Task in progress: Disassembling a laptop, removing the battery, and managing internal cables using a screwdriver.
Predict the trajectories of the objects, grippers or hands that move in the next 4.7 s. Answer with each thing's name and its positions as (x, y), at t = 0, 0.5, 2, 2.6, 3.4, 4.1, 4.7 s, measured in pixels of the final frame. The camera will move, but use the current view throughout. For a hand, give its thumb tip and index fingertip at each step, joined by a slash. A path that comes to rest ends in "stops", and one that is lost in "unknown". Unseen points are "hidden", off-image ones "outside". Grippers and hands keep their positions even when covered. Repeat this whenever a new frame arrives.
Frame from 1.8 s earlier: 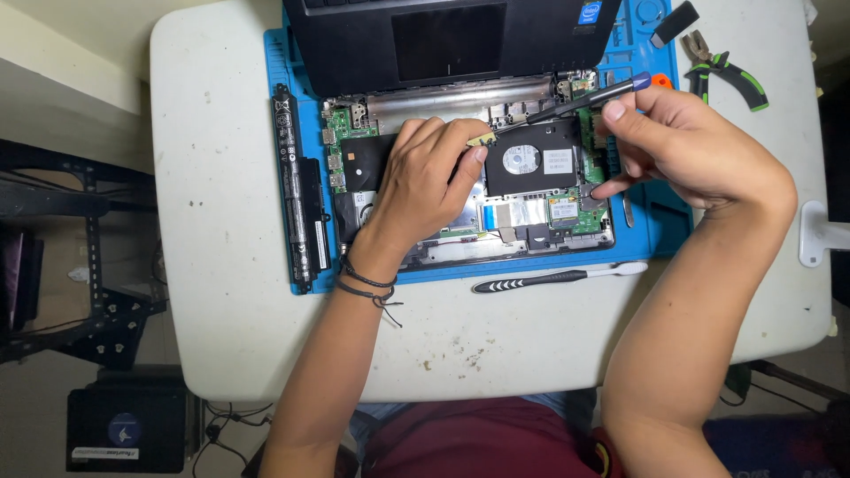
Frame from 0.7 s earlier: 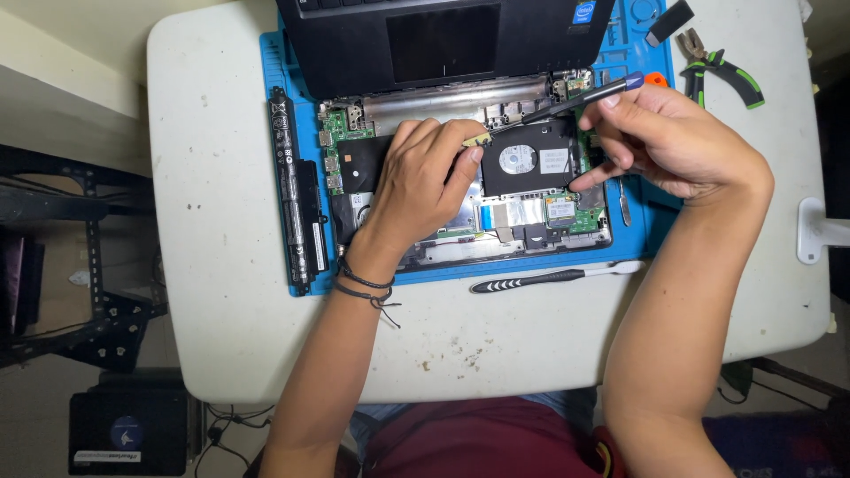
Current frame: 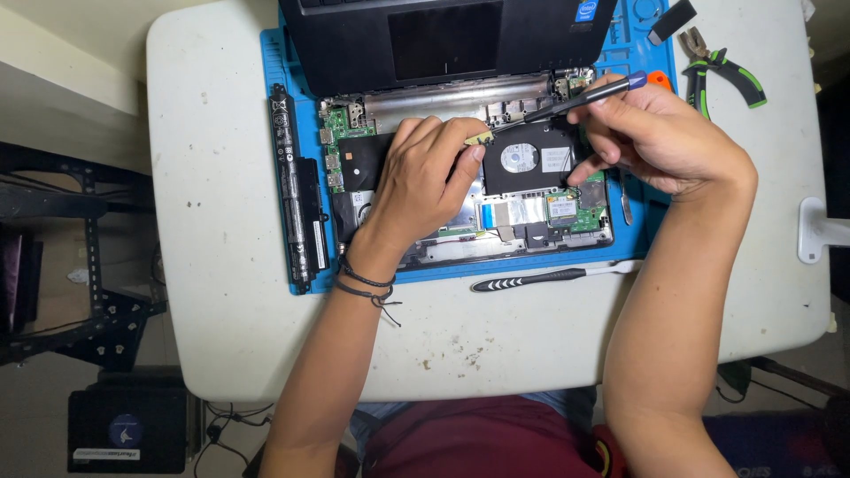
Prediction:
right hand: (590, 100)/(571, 129) (587, 128)/(612, 136) (592, 173)/(595, 177) (577, 102)/(602, 129) (570, 110)/(580, 89) (584, 139)/(592, 128) (581, 150)/(587, 136)

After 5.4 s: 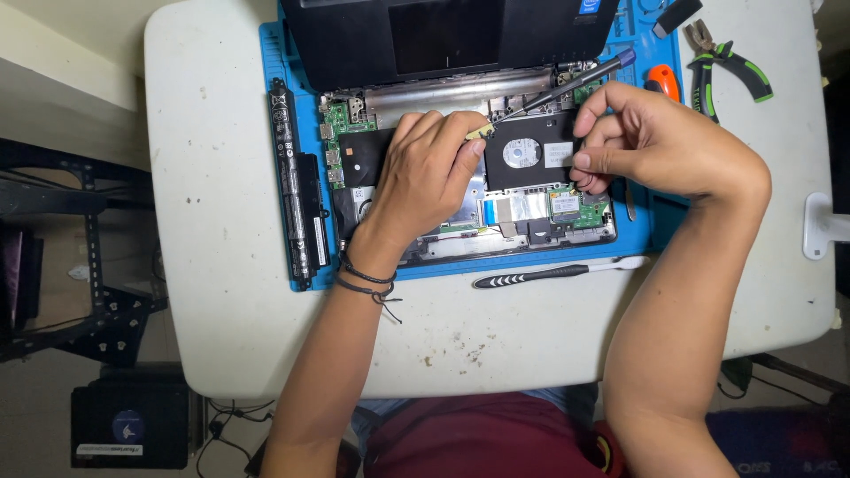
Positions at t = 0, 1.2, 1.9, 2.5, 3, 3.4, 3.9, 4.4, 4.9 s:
black screwdriver with blue cap: (559, 90) (559, 91) (558, 88) (569, 86) (680, 84) (664, 97) (668, 98) (661, 122) (640, 120)
thin black antenna wire: (582, 149) (600, 169) (591, 143) (622, 129) stops
right hand: (579, 159)/(582, 141) (576, 176)/(579, 167) (584, 116)/(570, 91) (619, 52)/(603, 51) (795, 2)/(753, 22) (734, 23)/(696, 51) (744, 26)/(705, 52) (715, 96)/(673, 103) (663, 109)/(651, 73)

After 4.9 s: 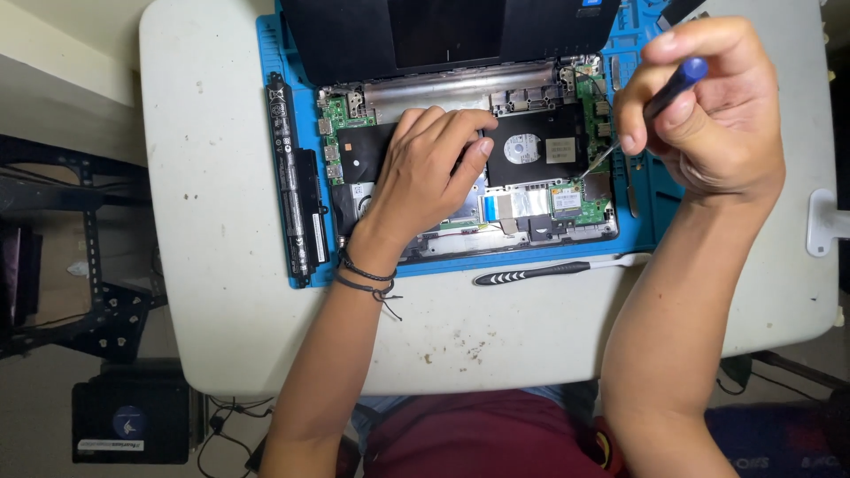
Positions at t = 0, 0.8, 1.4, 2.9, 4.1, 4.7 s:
black screwdriver with blue cap: (645, 114) (662, 84) (654, 96) (655, 90) stops
right hand: (670, 103)/(657, 66) (700, 63)/(716, 19) (693, 74)/(706, 16) (711, 44)/(709, 4) (697, 45)/outside (699, 27)/outside

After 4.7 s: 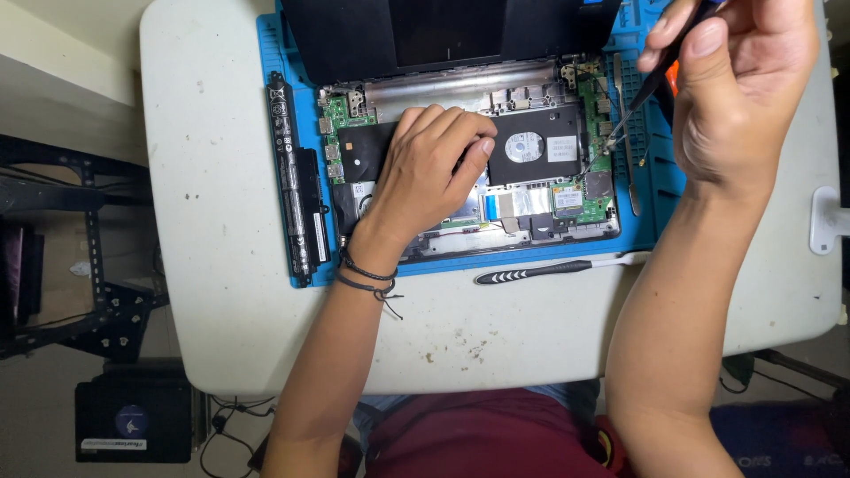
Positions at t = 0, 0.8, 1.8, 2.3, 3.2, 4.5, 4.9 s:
black screwdriver with blue cap: (651, 85) (663, 87) (614, 63) (568, 68) (553, 80) (581, 91) (664, 105)
left hand: (485, 140)/(489, 144) (486, 141)/(488, 144) (495, 148)/(494, 150) (487, 132)/(487, 133) (496, 140)/(492, 139) (445, 175)/(481, 119) (461, 166)/(487, 121)
right hand: (701, 24)/outside (735, 12)/outside outside outside (610, 16)/outside (690, 6)/outside (760, 19)/(759, 0)

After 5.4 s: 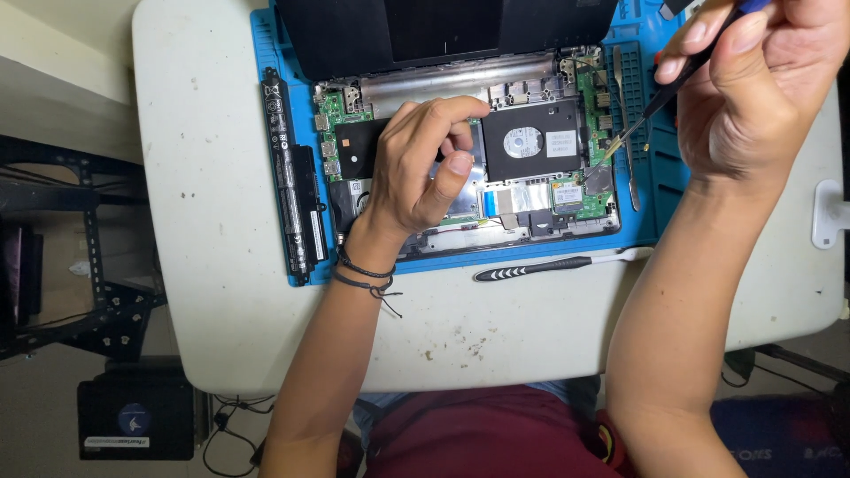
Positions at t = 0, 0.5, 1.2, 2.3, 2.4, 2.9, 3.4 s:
black screwdriver with blue cap: (664, 96) (665, 96) (653, 115) hidden hidden (661, 118) (659, 127)
left hand: (461, 155)/(485, 117) (461, 153)/(486, 120) (463, 149)/(485, 120) (471, 141)/(484, 126) stops
right hand: (739, 22)/outside (741, 23)/outside (733, 61)/(733, 44) (602, 132)/(598, 114) (595, 134)/(586, 121) (716, 91)/(738, 64) (684, 77)/(743, 88)

